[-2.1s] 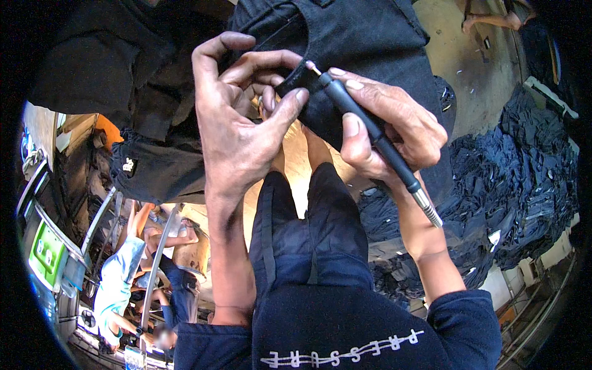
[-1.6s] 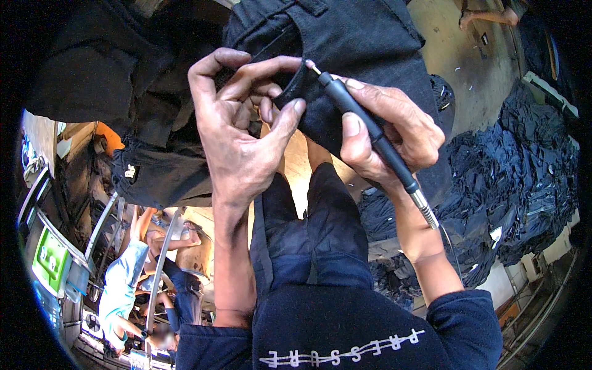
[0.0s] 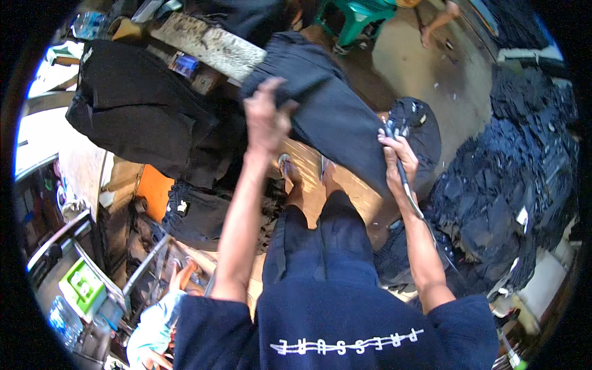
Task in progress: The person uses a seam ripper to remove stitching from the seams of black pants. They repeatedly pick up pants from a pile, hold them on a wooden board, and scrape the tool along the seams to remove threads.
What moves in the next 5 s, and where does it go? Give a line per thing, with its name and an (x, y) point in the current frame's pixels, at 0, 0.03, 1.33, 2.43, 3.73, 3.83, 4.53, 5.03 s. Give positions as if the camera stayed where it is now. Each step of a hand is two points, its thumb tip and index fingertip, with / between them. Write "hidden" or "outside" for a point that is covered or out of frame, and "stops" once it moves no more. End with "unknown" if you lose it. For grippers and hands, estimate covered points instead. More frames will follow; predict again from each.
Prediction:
black pen-shaped rotary seam tool: (398, 162) (398, 166) (401, 175) (393, 186) (396, 178) (396, 178) (392, 183) (396, 178)
black pants: (319, 106) (316, 107) (328, 123) (340, 136) stops
left hand: (289, 103)/(273, 80) (278, 91)/(269, 70) (365, 165)/(348, 155) (356, 167)/(348, 165) stops
right hand: (377, 144)/(375, 137) (382, 149)/(382, 143) (386, 164)/(389, 153) (382, 178)/(378, 167) (387, 168)/(387, 156) (387, 170)/(386, 158) (382, 176)/(379, 167) (387, 169)/(386, 157)

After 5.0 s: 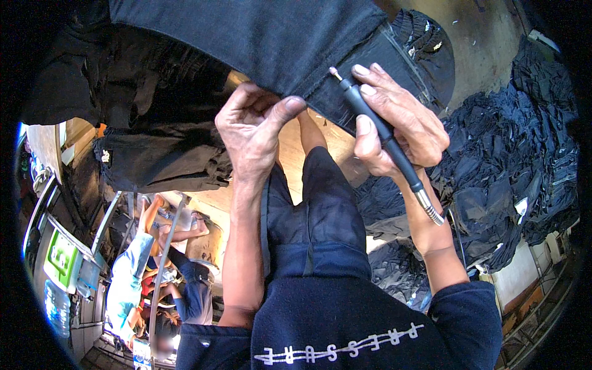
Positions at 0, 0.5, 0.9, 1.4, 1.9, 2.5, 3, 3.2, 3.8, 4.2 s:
black pen-shaped rotary seam tool: (384, 137) (442, 111) (401, 119) (377, 137) (387, 130) (394, 121) (395, 119) (389, 124) (377, 133) (379, 131)
black pants: (273, 39) (262, 28) (258, 24) (265, 34) (264, 33) (262, 33) (262, 32) (265, 35) stops
left hand: (299, 100)/(280, 91) (275, 92)/(269, 93) (277, 89)/(271, 66) (270, 93)/(268, 68) (272, 92)/(262, 66) (274, 91)/(269, 69) (276, 94)/(267, 66) (275, 93)/(269, 68) (281, 84)/(271, 68) (272, 91)/(268, 64)
right hand: (366, 111)/(366, 83) (431, 77)/(432, 45) (374, 96)/(378, 70) (359, 117)/(350, 94) (366, 109)/(364, 86) (374, 95)/(378, 69) (377, 99)/(380, 71) (373, 100)/(374, 72) (361, 113)/(355, 88) (360, 111)/(356, 87)

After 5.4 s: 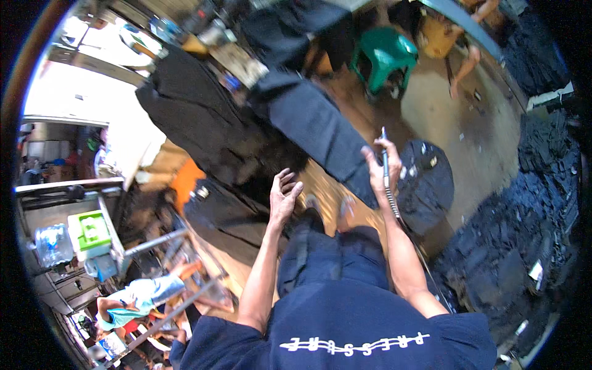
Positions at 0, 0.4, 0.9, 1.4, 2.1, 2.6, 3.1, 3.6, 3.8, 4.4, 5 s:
black pen-shaped rotary seam tool: (386, 166) (402, 190) (401, 200) (435, 275) (413, 253) (387, 276) (416, 255) (409, 195) (417, 198) (407, 244) (308, 150)
black pants: (314, 125) (325, 132) (335, 143) (385, 218) (248, 233) (227, 219) stops
black pants with white logo: (426, 180) (426, 180) (426, 180) (426, 180) (426, 180) (426, 180) (426, 180) (426, 180) (421, 181) (421, 200) (351, 139)
left hand: (302, 182)/(288, 169) (288, 101)/(269, 84) (286, 110)/(285, 94) (396, 238)/(399, 230) (243, 270)/(240, 267) (191, 207)/(174, 201) (306, 240)/(310, 231) (327, 186)/(331, 181) (339, 168)/(343, 163) (402, 188)/(419, 179) (285, 91)/(285, 77)
right hand: (369, 150)/(379, 143) (391, 171)/(396, 168) (403, 191)/(406, 186) (441, 256)/(447, 258) (400, 230)/(406, 227) (374, 251)/(382, 248) (418, 233)/(418, 232) (404, 181)/(416, 182) (412, 191)/(420, 186) (409, 228)/(416, 227) (297, 135)/(305, 130)

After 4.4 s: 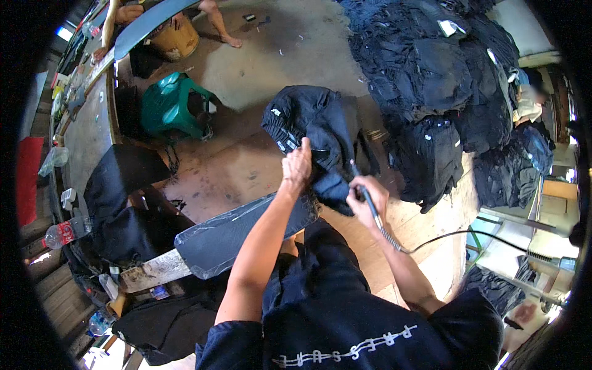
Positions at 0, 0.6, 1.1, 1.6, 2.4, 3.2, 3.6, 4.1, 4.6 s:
black pen-shaped rotary seam tool: (367, 198) (243, 273) (260, 219) (294, 196) (218, 251) stops
black pants with white logo: (328, 153) (244, 213) (236, 222) (237, 226) (217, 216) (219, 218) (217, 216) (215, 220) (216, 223)
left hand: (308, 166)/(306, 143) (180, 257)/(165, 253) (187, 272)/(174, 268) (210, 243)/(191, 244) (207, 250)/(184, 248) (207, 251)/(182, 251) (208, 251)/(182, 251) (206, 251)/(181, 253) (206, 254)/(181, 257)
right hand: (352, 189)/(354, 183) (226, 277)/(224, 270) (251, 235)/(242, 216) (274, 209)/(270, 192) (211, 250)/(200, 247) stops

